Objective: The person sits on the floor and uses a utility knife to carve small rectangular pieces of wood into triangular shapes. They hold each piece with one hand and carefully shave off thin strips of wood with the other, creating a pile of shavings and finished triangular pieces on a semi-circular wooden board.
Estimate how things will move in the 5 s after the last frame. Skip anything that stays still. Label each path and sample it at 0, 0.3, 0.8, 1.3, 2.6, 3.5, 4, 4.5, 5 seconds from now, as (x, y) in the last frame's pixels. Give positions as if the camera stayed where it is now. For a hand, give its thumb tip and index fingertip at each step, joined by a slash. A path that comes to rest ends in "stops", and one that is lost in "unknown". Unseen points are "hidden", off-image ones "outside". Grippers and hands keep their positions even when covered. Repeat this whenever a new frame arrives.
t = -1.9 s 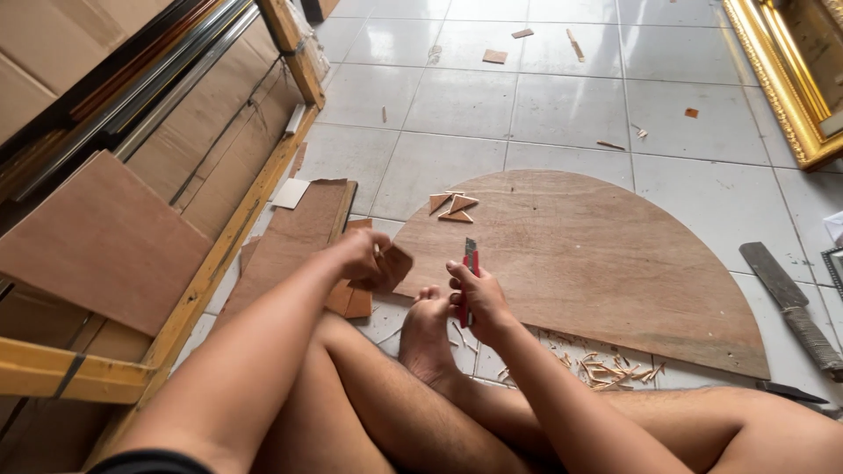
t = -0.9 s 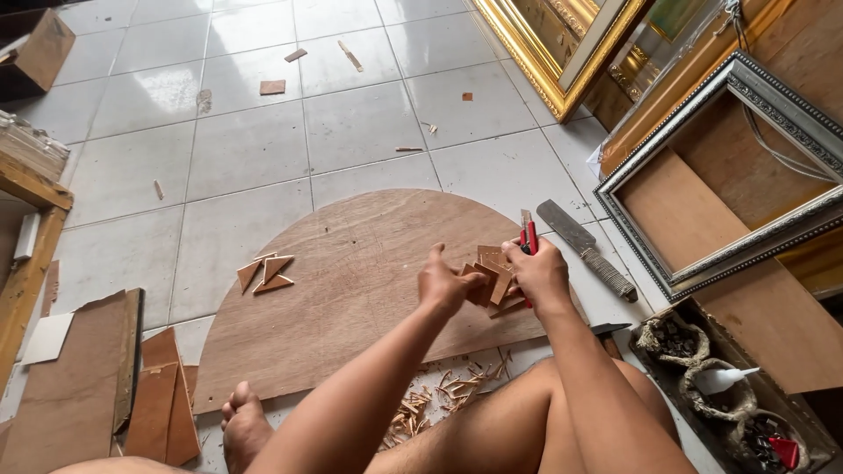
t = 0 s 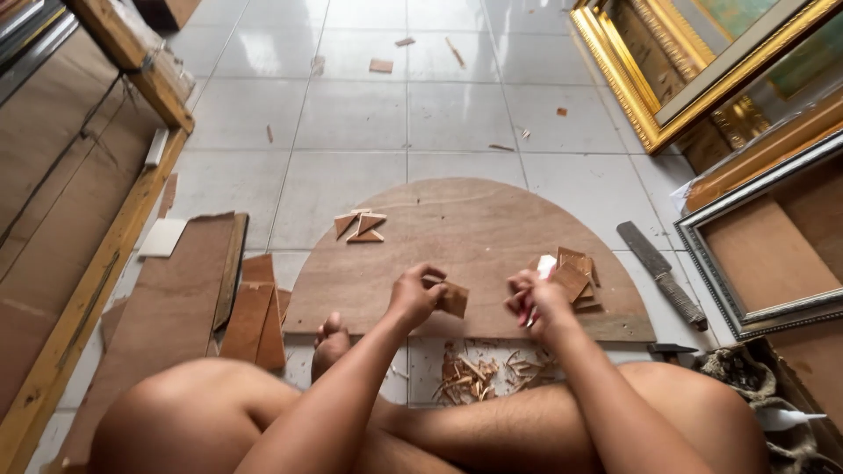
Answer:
red utility knife: (537, 290) (519, 283) (454, 269) (453, 274) (474, 309) (480, 273) (470, 279) (481, 301) (495, 325)
small plywood piece: (452, 299) (452, 293) (444, 274) (445, 277) (452, 282) (465, 277) (465, 279) (476, 291) (470, 291)
left hand: (446, 286)/(445, 276) (426, 305)/(445, 286) (440, 286)/(440, 287) (441, 289)/(438, 287) (440, 288)/(437, 281) (457, 291)/(454, 288) (463, 294)/(454, 290) stops
right hand: (515, 272)/(518, 283) (504, 270)/(505, 279) (445, 278)/(460, 286) (446, 284)/(463, 292) (461, 330)/(469, 344) (473, 280)/(479, 287) (463, 293)/(477, 298) (479, 312)/(492, 319) (491, 337)/(500, 347)

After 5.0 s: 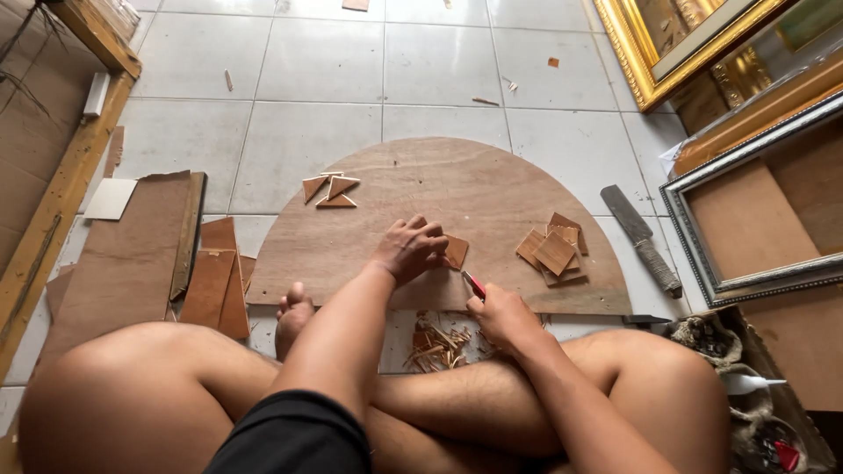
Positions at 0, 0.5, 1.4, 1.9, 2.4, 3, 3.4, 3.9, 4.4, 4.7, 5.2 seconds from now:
red utility knife: (477, 287) (483, 253) (490, 251) (484, 277) (480, 286) (474, 285) (471, 282) (470, 278) (475, 269) (498, 254) (493, 251)
small plywood piece: (453, 253) (450, 274) (456, 256) (445, 263) (449, 261) (446, 261) (446, 262) (446, 263) (447, 263) (457, 255) (445, 261)
left hand: (446, 260)/(439, 251) (441, 249)/(445, 255) (453, 261)/(453, 271) (439, 256)/(449, 276) (439, 258)/(449, 279) (439, 260)/(446, 273) (438, 258)/(444, 271) (441, 261)/(446, 273) stops
right hand: (472, 300)/(480, 309) (458, 271)/(467, 258) (464, 261)/(469, 254) (469, 286)/(487, 297) (473, 285)/(489, 304) (468, 282)/(481, 303) (464, 284)/(480, 302) (468, 277)/(481, 297) (475, 268)/(478, 290) (476, 248)/(479, 261) (457, 263)/(471, 260)

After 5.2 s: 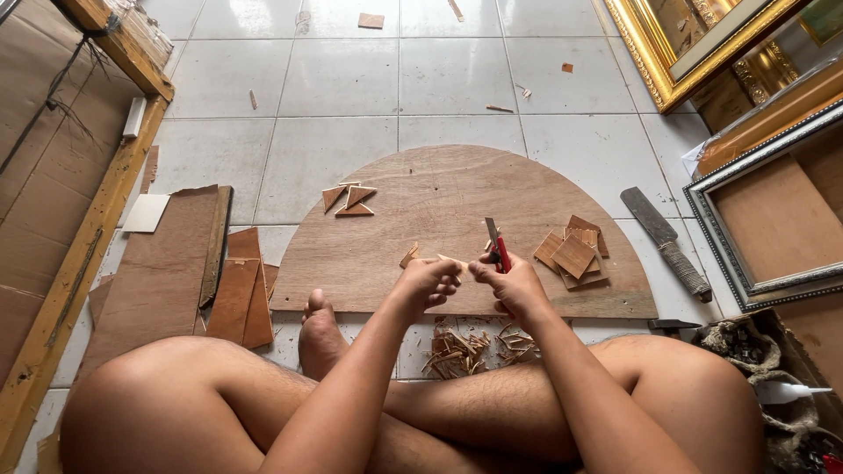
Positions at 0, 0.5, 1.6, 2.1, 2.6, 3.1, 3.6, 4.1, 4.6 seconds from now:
red utility knife: (499, 252) (477, 289) (469, 280) (468, 279) (470, 275) (519, 248) (524, 246) (508, 251) (540, 251)
small plywood piece: (453, 262) (445, 267) (445, 265) (445, 266) (450, 266) (459, 254) (378, 216) stops
small plywood piece: (410, 257) (410, 257) (410, 257) (410, 257) (410, 257) (410, 257) (417, 268) (418, 234) (436, 243)
left hand: (461, 270)/(459, 274) (440, 264)/(451, 275) (443, 263)/(454, 273) (442, 262)/(452, 272) (445, 261)/(455, 273) (459, 243)/(466, 268) (428, 278)/(401, 257) (409, 253)/(417, 231) (486, 292)/(489, 283)
right hand: (464, 264)/(479, 261) (464, 282)/(484, 312) (461, 276)/(479, 305) (462, 277)/(475, 303) (466, 274)/(484, 291) (490, 243)/(492, 258) (498, 246)/(502, 258) (485, 259)/(487, 264) (515, 250)/(519, 254)

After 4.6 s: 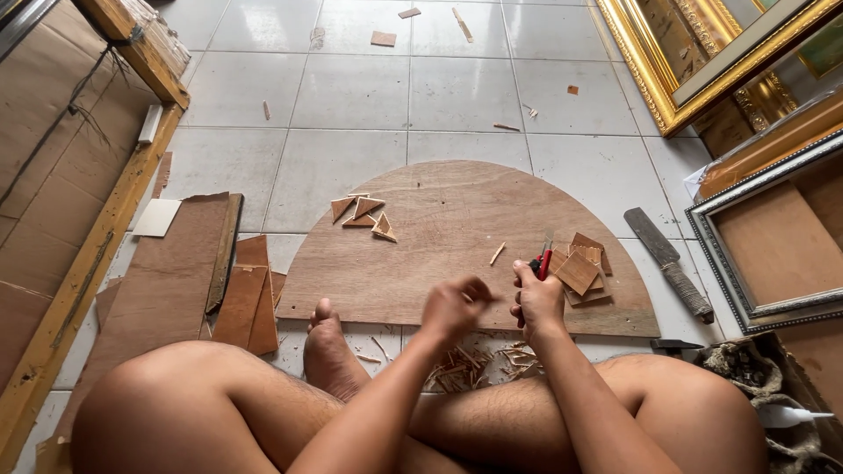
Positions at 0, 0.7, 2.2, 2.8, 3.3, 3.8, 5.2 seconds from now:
red utility knife: (543, 266) (509, 263) (514, 263) (478, 294) (480, 298) (481, 301) (481, 287)
small plywood piece: (441, 255) (470, 270) (468, 267) (453, 276) (450, 282) (451, 282) (464, 284)
left hand: (489, 305)/(492, 296) (463, 247)/(464, 270) (471, 264)/(467, 288) (454, 273)/(449, 277) (447, 276)/(455, 288) (444, 277)/(455, 288) (460, 281)/(468, 300)
right hand: (518, 264)/(522, 269) (474, 273)/(486, 272) (487, 270)/(491, 276) (463, 293)/(478, 309) (465, 290)/(484, 318) (470, 296)/(490, 327) (475, 282)/(493, 304)

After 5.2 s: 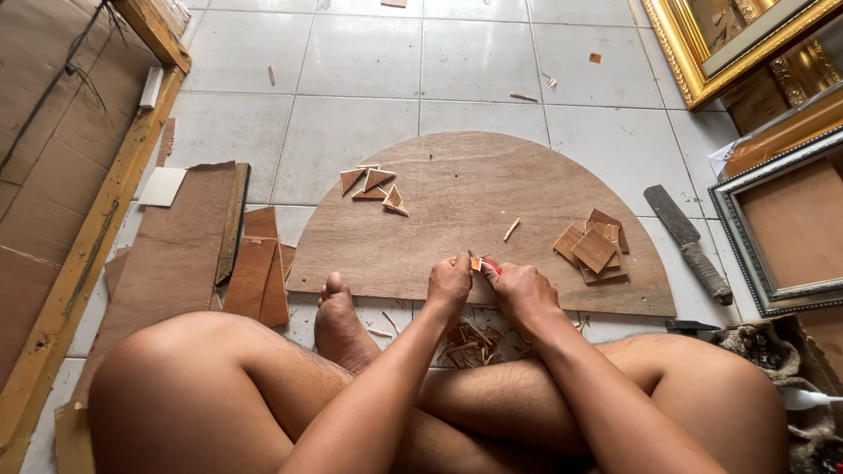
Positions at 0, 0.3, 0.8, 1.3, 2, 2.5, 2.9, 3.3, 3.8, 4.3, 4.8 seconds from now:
red utility knife: (490, 267) (518, 248) (527, 243) (481, 265) (485, 274) (476, 271) (520, 244) (515, 250) (497, 254) (490, 283) (489, 283)
small plywood piece: (473, 263) (475, 258) (475, 247) (454, 248) (454, 249) (454, 247) (458, 249) (477, 259) (464, 263) (457, 259) (458, 257)
left hand: (469, 261)/(477, 280) (470, 257)/(474, 276) (486, 253)/(478, 246) (457, 253)/(456, 250) (456, 254)/(453, 251) (456, 252)/(453, 249) (460, 245)/(453, 239) (472, 273)/(469, 272) (460, 256)/(464, 274) (448, 255)/(458, 269) (450, 254)/(458, 267)
right hand: (484, 262)/(502, 285) (500, 236)/(494, 266) (496, 248)/(495, 251) (470, 275)/(483, 284) (471, 289)/(485, 301) (463, 285)/(480, 297) (498, 252)/(501, 262) (492, 258)/(495, 254) (479, 256)/(481, 262) (479, 287)/(495, 305) (479, 285)/(493, 302)

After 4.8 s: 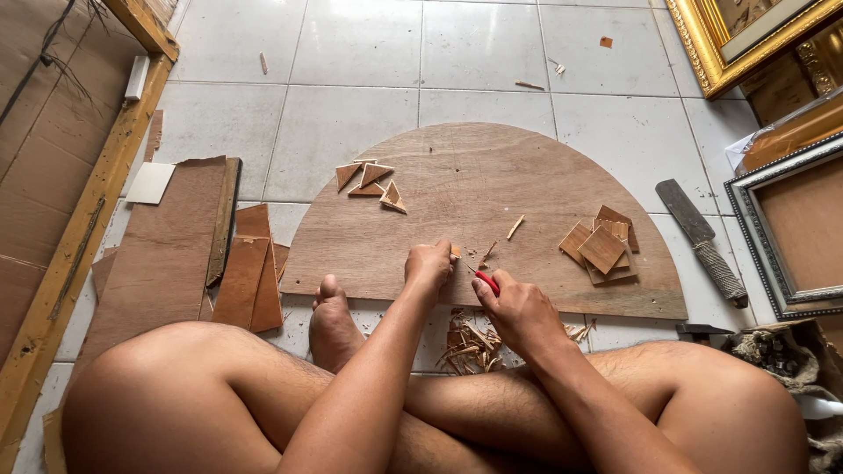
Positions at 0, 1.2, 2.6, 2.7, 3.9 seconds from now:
red utility knife: (486, 280) (470, 266) (482, 258) (479, 263) (475, 278)
right hand: (476, 283)/(491, 300) (463, 263)/(480, 282) (462, 268)/(480, 280) (458, 272)/(476, 283) (468, 289)/(482, 299)

